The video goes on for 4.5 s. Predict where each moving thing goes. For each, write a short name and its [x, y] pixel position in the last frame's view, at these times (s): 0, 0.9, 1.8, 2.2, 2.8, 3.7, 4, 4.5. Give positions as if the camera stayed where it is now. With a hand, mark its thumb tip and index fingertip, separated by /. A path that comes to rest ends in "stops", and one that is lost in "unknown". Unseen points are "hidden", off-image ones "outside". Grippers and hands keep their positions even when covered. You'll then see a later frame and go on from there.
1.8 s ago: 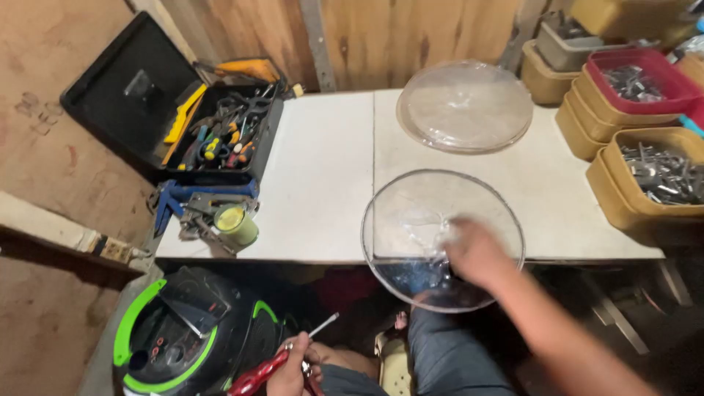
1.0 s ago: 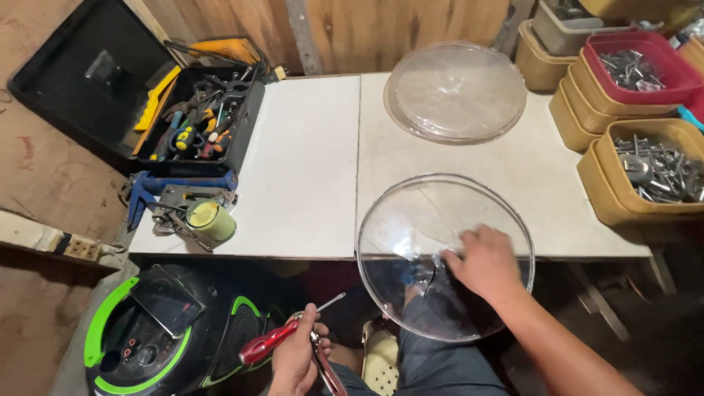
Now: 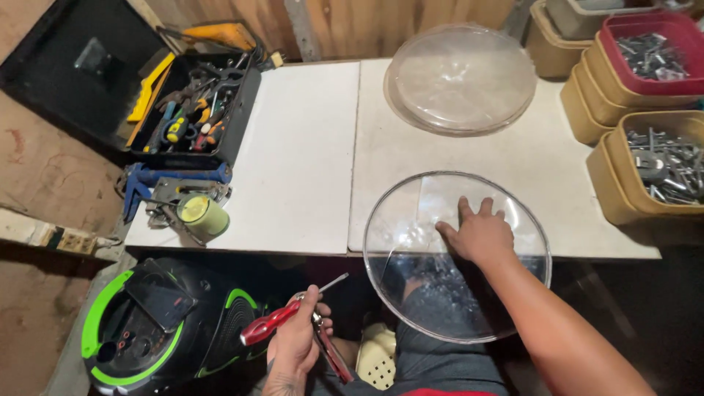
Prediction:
clear drumhead with metal rim: [456, 256] [458, 257] [436, 283] [437, 279] [434, 279] stops
red-handled screwdriver: [287, 312] [289, 315] [388, 255] [392, 247] [399, 251] [403, 249] stops
silver locking pliers: [327, 343] [328, 344] [348, 237] [352, 224] [356, 228] [355, 221] [359, 228] [360, 231]
left hand: [312, 288]/[318, 297] [315, 295]/[314, 306] [390, 235]/[393, 233] [395, 227]/[399, 227] [398, 231]/[402, 225] [403, 227]/[402, 224] [404, 225]/[402, 223] [403, 224]/[402, 216]
right hand: [438, 222]/[465, 197] [442, 229]/[467, 208] [392, 255]/[395, 220] [396, 251]/[394, 216] [395, 246]/[395, 217] [396, 245]/[395, 221] [397, 244]/[395, 223] [399, 243]/[398, 216]

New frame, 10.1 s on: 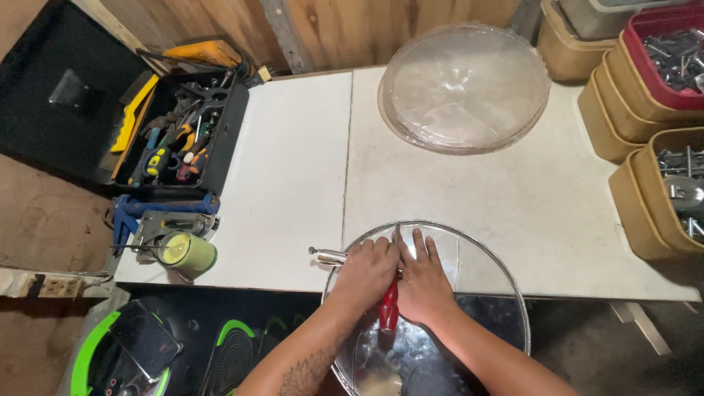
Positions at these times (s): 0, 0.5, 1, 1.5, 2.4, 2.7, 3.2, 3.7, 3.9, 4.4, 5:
red-handled screwdriver: [392, 287] [398, 287] [400, 287] [394, 279] [395, 274] [391, 274] [390, 275] [389, 278] [388, 275] [388, 276] [390, 263]
silver locking pliers: [344, 260] [349, 263] [350, 256] [346, 250] [349, 237] [344, 243] [347, 233] [349, 233] [347, 233] [348, 231] [343, 243]
left hand: [392, 259]/[389, 254] [393, 256]/[392, 250] [394, 253]/[399, 234] [392, 247]/[396, 245] [393, 250]/[395, 247] [390, 250]/[393, 244] [392, 249]/[394, 245] [394, 252]/[395, 247] [389, 252]/[394, 245] [394, 252]/[394, 247] [390, 247]/[392, 241]
right hand: [392, 281]/[388, 250] [389, 293]/[388, 252] [386, 296]/[388, 251] [387, 286]/[392, 258] [374, 282]/[381, 244] [381, 284]/[389, 257] [379, 284]/[381, 248] [380, 283]/[384, 246] [382, 283]/[387, 248] [374, 285]/[381, 245] [380, 287]/[385, 249]

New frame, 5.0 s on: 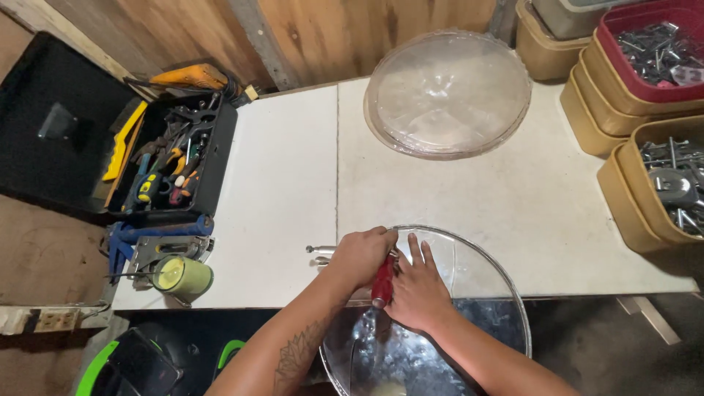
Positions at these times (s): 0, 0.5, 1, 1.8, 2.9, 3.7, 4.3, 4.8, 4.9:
left hand: [384, 256]/[385, 250] [387, 259]/[391, 247] [383, 260]/[389, 248] [387, 260]/[387, 255] [384, 260]/[387, 254] [380, 272]/[380, 252] [382, 256]/[382, 250] [387, 260]/[385, 250] [381, 261]/[382, 254]

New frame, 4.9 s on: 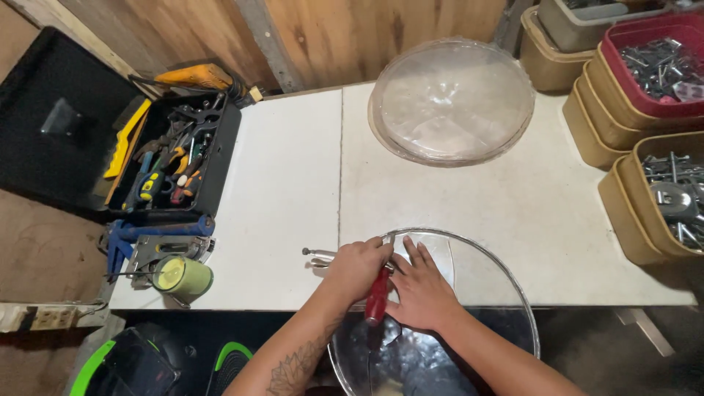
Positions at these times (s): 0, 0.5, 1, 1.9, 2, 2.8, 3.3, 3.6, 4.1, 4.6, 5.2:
red-handled screwdriver: [381, 283] [378, 279] [383, 276] [380, 277] [379, 281] [380, 274] [383, 272] [384, 274] [384, 268] [389, 277] [394, 279]
silver locking pliers: [334, 259] [337, 243] [336, 259] [336, 261] [335, 260] [335, 250] [336, 256] [337, 253] [336, 259] [340, 253] [344, 253]
left hand: [382, 266]/[383, 259] [385, 262]/[382, 256] [383, 261]/[384, 252] [384, 266]/[384, 258] [382, 268]/[384, 258] [380, 261]/[381, 255] [382, 262]/[383, 255] [384, 261]/[384, 258] [386, 258]/[384, 254] [385, 261]/[388, 254] [392, 261]/[398, 247]
right hand: [375, 300]/[379, 262] [376, 302]/[383, 269] [378, 300]/[382, 266] [376, 303]/[381, 266] [376, 304]/[378, 271] [378, 301]/[377, 268] [377, 302]/[378, 273] [378, 302]/[377, 274] [376, 303]/[379, 279] [386, 299]/[382, 285] [381, 298]/[389, 296]

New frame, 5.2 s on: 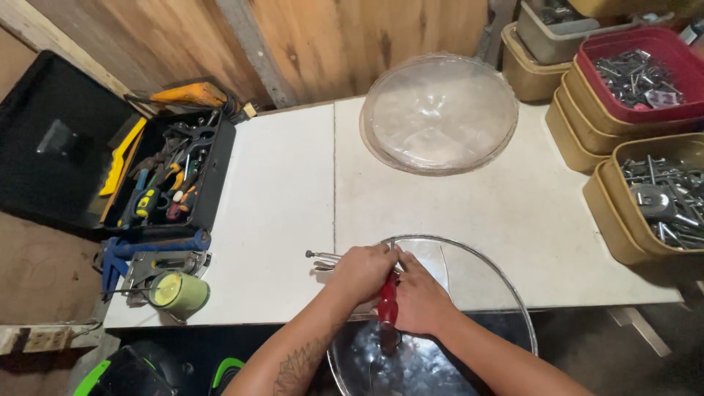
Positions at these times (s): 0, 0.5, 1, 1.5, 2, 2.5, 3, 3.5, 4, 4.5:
right hand: [378, 305]/[386, 304] [375, 308]/[383, 298] [375, 311]/[378, 292] [385, 302]/[385, 303] [383, 303]/[384, 299] [380, 302]/[386, 304] [383, 303]/[387, 301] [371, 308]/[381, 293] stops

